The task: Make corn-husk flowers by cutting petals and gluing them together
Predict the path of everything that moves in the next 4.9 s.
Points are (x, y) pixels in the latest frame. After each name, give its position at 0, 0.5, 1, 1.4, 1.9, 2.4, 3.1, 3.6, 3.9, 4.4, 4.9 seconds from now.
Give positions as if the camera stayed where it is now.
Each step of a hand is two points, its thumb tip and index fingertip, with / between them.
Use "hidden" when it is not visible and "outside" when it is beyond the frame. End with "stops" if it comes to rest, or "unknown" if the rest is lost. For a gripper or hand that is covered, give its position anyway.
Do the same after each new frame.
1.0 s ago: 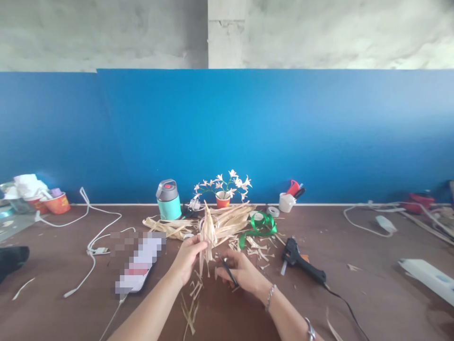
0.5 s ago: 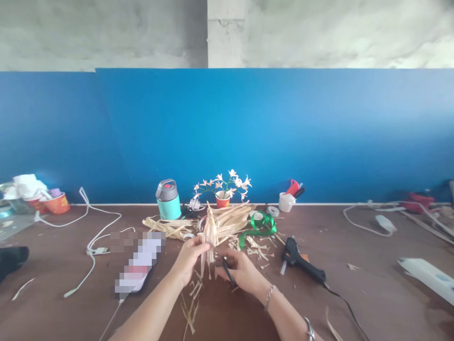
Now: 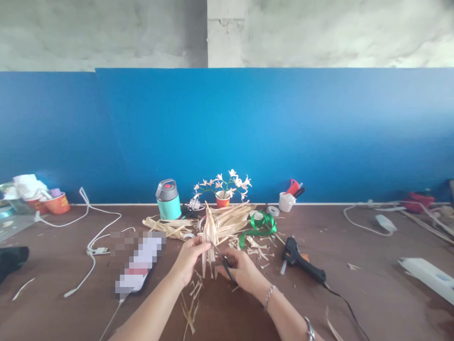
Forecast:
black-handled scissors: (223, 260) (223, 259) (223, 258) (223, 258) (224, 260) (225, 263) (226, 267) (227, 268) (227, 267) (223, 262) (223, 259)
pale corn husk piece: (209, 238) (210, 239) (211, 239) (211, 242) (212, 245) (212, 246) (215, 248) (216, 250) (215, 249) (196, 237) (195, 235)
left hand: (212, 245)/(210, 245) (213, 245)/(213, 244) (214, 245)/(214, 244) (216, 246)/(216, 245) (212, 242)/(214, 244) (212, 245)/(212, 244) (214, 245)/(214, 244) (216, 247)/(216, 245) (214, 245)/(214, 244) (200, 233)/(197, 235) (201, 235)/(197, 234)

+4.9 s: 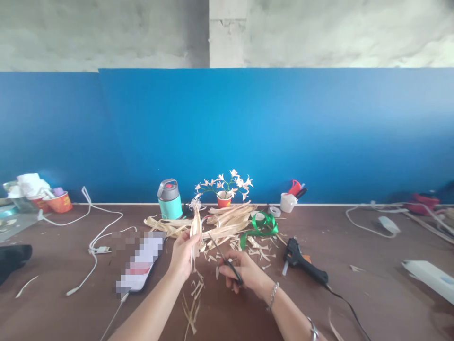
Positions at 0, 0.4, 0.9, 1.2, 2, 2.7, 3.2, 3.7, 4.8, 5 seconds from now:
black-handled scissors: (224, 260) (224, 261) (224, 261) (224, 260) (224, 261) (225, 258) (227, 251) (227, 250) (225, 257) (225, 257)
pale corn husk piece: (196, 235) (200, 237) (203, 238) (203, 238) (202, 237) (203, 237) (210, 239) (212, 242) (201, 233) (203, 233)
left hand: (202, 235)/(198, 234) (208, 238)/(202, 237) (210, 241)/(205, 237) (210, 241)/(205, 238) (207, 240)/(203, 238) (208, 237)/(207, 239) (214, 244)/(213, 243) (218, 243)/(219, 245) (198, 230)/(195, 232) (200, 232)/(198, 233)
right hand: (218, 269)/(221, 267) (217, 272)/(218, 269) (217, 271)/(219, 268) (217, 270)/(219, 267) (217, 270)/(220, 269) (219, 269)/(221, 267) (223, 259)/(223, 259) (223, 258)/(223, 258) (219, 267)/(220, 266) (219, 268)/(220, 264)

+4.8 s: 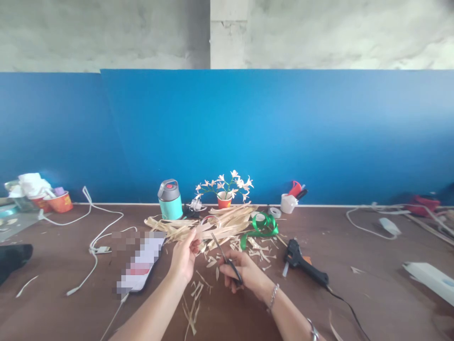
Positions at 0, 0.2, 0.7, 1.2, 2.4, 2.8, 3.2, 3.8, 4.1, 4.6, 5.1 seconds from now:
pale corn husk piece: (201, 233) (204, 233) (214, 237) (216, 238) (204, 238) stops
left hand: (198, 230)/(195, 232) (200, 233)/(198, 233) (208, 236)/(207, 242) (210, 237)/(210, 240) (206, 236)/(204, 240) (207, 237)/(206, 239) (206, 237)/(205, 238) (207, 236)/(205, 243) (206, 237)/(205, 239) stops
right hand: (219, 268)/(221, 266) (219, 268)/(221, 265) (220, 263)/(221, 261) (220, 258)/(223, 258) (213, 272)/(218, 267) stops

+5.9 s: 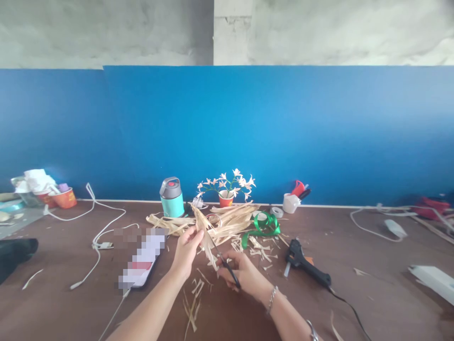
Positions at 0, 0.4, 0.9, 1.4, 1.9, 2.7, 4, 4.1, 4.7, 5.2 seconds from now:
left hand: (205, 231)/(206, 232) (204, 230)/(206, 228) (204, 230)/(205, 234) (204, 231)/(205, 235) (204, 232)/(205, 235) (205, 232)/(205, 237) (205, 235)/(204, 242) (207, 237)/(206, 242) (207, 239)/(209, 244) (208, 243)/(208, 247)
right hand: (217, 271)/(219, 266) (217, 272)/(219, 268) (216, 274)/(218, 271) (217, 277)/(219, 273) (217, 277)/(219, 273) (218, 280)/(219, 276) (218, 274)/(219, 272) (218, 273)/(220, 269) stops

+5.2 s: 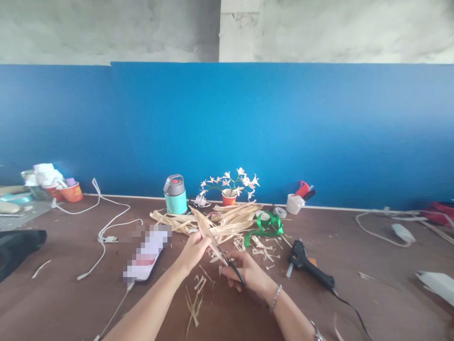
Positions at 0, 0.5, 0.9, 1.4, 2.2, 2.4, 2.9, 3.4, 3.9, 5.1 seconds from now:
left hand: (211, 240)/(211, 245) (209, 240)/(210, 243) (209, 239)/(210, 242) (209, 240)/(210, 242) (209, 241)/(210, 242) (209, 241)/(211, 242) (209, 239)/(210, 242) (211, 241)/(212, 245) (212, 242)/(214, 245) (219, 242)/(222, 245)

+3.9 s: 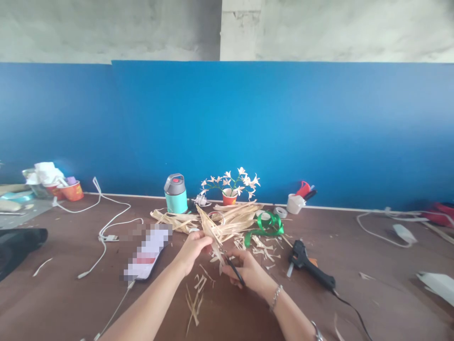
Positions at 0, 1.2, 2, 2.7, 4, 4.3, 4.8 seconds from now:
black-handled scissors: (227, 259) (228, 256) (227, 256) (241, 241) (222, 266) (222, 262) (228, 255)
left hand: (213, 241)/(214, 245) (219, 242)/(222, 244) (211, 234)/(211, 234) (219, 242)/(218, 237) (204, 228)/(201, 238) (205, 229)/(202, 239) (222, 240)/(218, 246)
right hand: (220, 269)/(223, 263) (221, 265)/(225, 260) (221, 265)/(222, 261) (234, 243)/(234, 241) (216, 276)/(218, 274) (217, 272)/(219, 270) (222, 261)/(221, 254)

